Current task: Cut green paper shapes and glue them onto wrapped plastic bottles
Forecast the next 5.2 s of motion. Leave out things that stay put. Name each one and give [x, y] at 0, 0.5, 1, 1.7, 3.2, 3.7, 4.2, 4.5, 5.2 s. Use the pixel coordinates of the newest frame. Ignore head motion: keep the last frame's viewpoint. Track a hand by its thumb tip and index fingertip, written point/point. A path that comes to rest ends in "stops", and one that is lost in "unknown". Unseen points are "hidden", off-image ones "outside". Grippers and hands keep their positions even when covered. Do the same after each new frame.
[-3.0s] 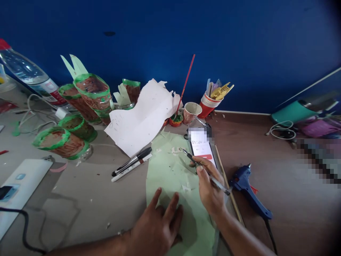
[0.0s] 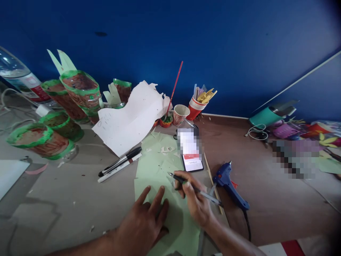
black and clear ballpoint pen: [194, 189] [204, 182] [210, 182] [195, 186] [194, 181] stops
light green paper sheet: [168, 212] [168, 210] [167, 208] [163, 202] stops
left hand: [169, 231]/[168, 202] [170, 231]/[168, 203] [167, 223]/[165, 200] stops
right hand: [185, 181]/[175, 173] [194, 175]/[184, 167] [203, 176]/[192, 167] [181, 176]/[176, 171] [182, 171]/[176, 169] stops

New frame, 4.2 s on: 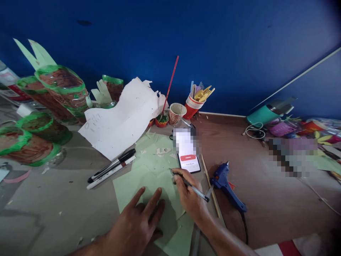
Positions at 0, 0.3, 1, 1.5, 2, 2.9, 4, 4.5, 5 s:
black and clear ballpoint pen: [190, 186] [192, 186] [189, 186] [190, 186] [191, 187] [185, 194] stops
right hand: [177, 175]/[171, 172] [178, 175]/[172, 172] [177, 175]/[171, 173] [178, 176]/[171, 175] [178, 177]/[172, 178] [171, 187]/[164, 183] stops

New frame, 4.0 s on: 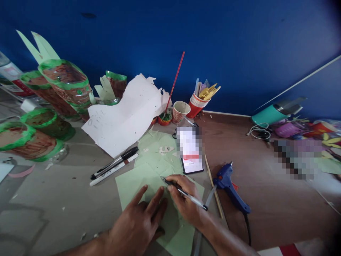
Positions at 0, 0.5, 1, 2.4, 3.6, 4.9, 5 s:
black and clear ballpoint pen: [184, 193] [184, 193] [187, 194] [195, 188] [198, 184] stops
right hand: [171, 186]/[165, 182] [170, 186]/[165, 182] [172, 186]/[167, 184] [181, 181]/[176, 184] [184, 177]/[179, 179] [182, 180]/[177, 182] [182, 180]/[177, 182]

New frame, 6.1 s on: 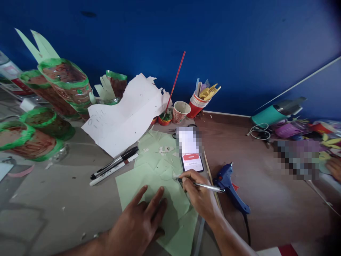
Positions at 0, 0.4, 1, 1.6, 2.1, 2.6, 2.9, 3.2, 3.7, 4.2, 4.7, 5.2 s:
black and clear ballpoint pen: [199, 185] [198, 186] [202, 183] [196, 187] [201, 190] [197, 193] [192, 196] [203, 193] [200, 195] [192, 197] [184, 201] [180, 194]
light green paper sheet: [160, 204] [160, 204] [160, 204] [160, 204] [160, 204] [160, 204] [160, 204] [160, 204] [159, 204] [150, 206] [145, 214] [148, 214]
left hand: [163, 230]/[167, 203] [163, 231]/[167, 203] [164, 230]/[166, 203] [163, 221]/[165, 206] [162, 218]/[170, 210] [163, 215]/[170, 208] [164, 217]/[168, 210] [165, 216]/[167, 210] [164, 214]/[166, 207] [158, 211]/[161, 202] [162, 222]/[167, 212] [165, 222]/[172, 213]
right hand: [184, 178]/[179, 182] [183, 179]/[178, 182] [190, 173]/[183, 164] [184, 177]/[178, 167] [189, 177]/[183, 165] [182, 188]/[184, 167] [177, 193]/[175, 172] [187, 185]/[188, 168] [187, 183]/[185, 168] [179, 187]/[175, 172] [172, 195]/[167, 175] [170, 188]/[164, 180]

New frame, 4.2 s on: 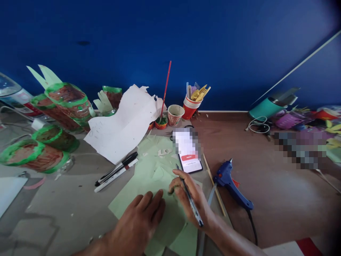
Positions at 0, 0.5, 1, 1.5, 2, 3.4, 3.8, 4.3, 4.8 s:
black and clear ballpoint pen: [189, 196] [182, 200] [179, 195] [177, 194] [176, 193] [185, 195] [184, 193] [180, 189] [178, 188]
light green paper sheet: [152, 209] [148, 217] [150, 217] stops
left hand: [159, 213]/[163, 204] [164, 223]/[168, 214] [168, 223]/[174, 214] [170, 223]/[174, 213] [167, 224]/[173, 214] [170, 222]/[172, 215] [169, 223]/[172, 215] [168, 223]/[173, 215] [165, 218]/[173, 211]
right hand: [177, 188]/[171, 173] [171, 196]/[165, 177] [168, 190]/[162, 182] [167, 189]/[160, 183] [166, 188]/[159, 182] [173, 188]/[167, 185] [173, 187]/[166, 182] [169, 184]/[163, 178] [168, 183]/[161, 177]

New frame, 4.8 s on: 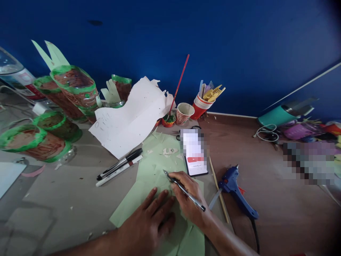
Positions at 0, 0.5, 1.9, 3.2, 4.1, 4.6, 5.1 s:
black and clear ballpoint pen: [184, 190] [184, 190] [184, 190] [188, 191] [195, 190] [192, 198] [185, 196]
left hand: [167, 218]/[176, 212] [169, 223]/[175, 215] [174, 224]/[175, 216] [171, 223]/[175, 214] [170, 223]/[175, 217] [172, 224]/[175, 216] [171, 228]/[176, 217]
right hand: [173, 184]/[167, 176] [173, 183]/[167, 176] [173, 185]/[166, 179] [177, 185]/[170, 181] [182, 183]/[175, 179] [179, 189]/[173, 184] [173, 190]/[167, 185]

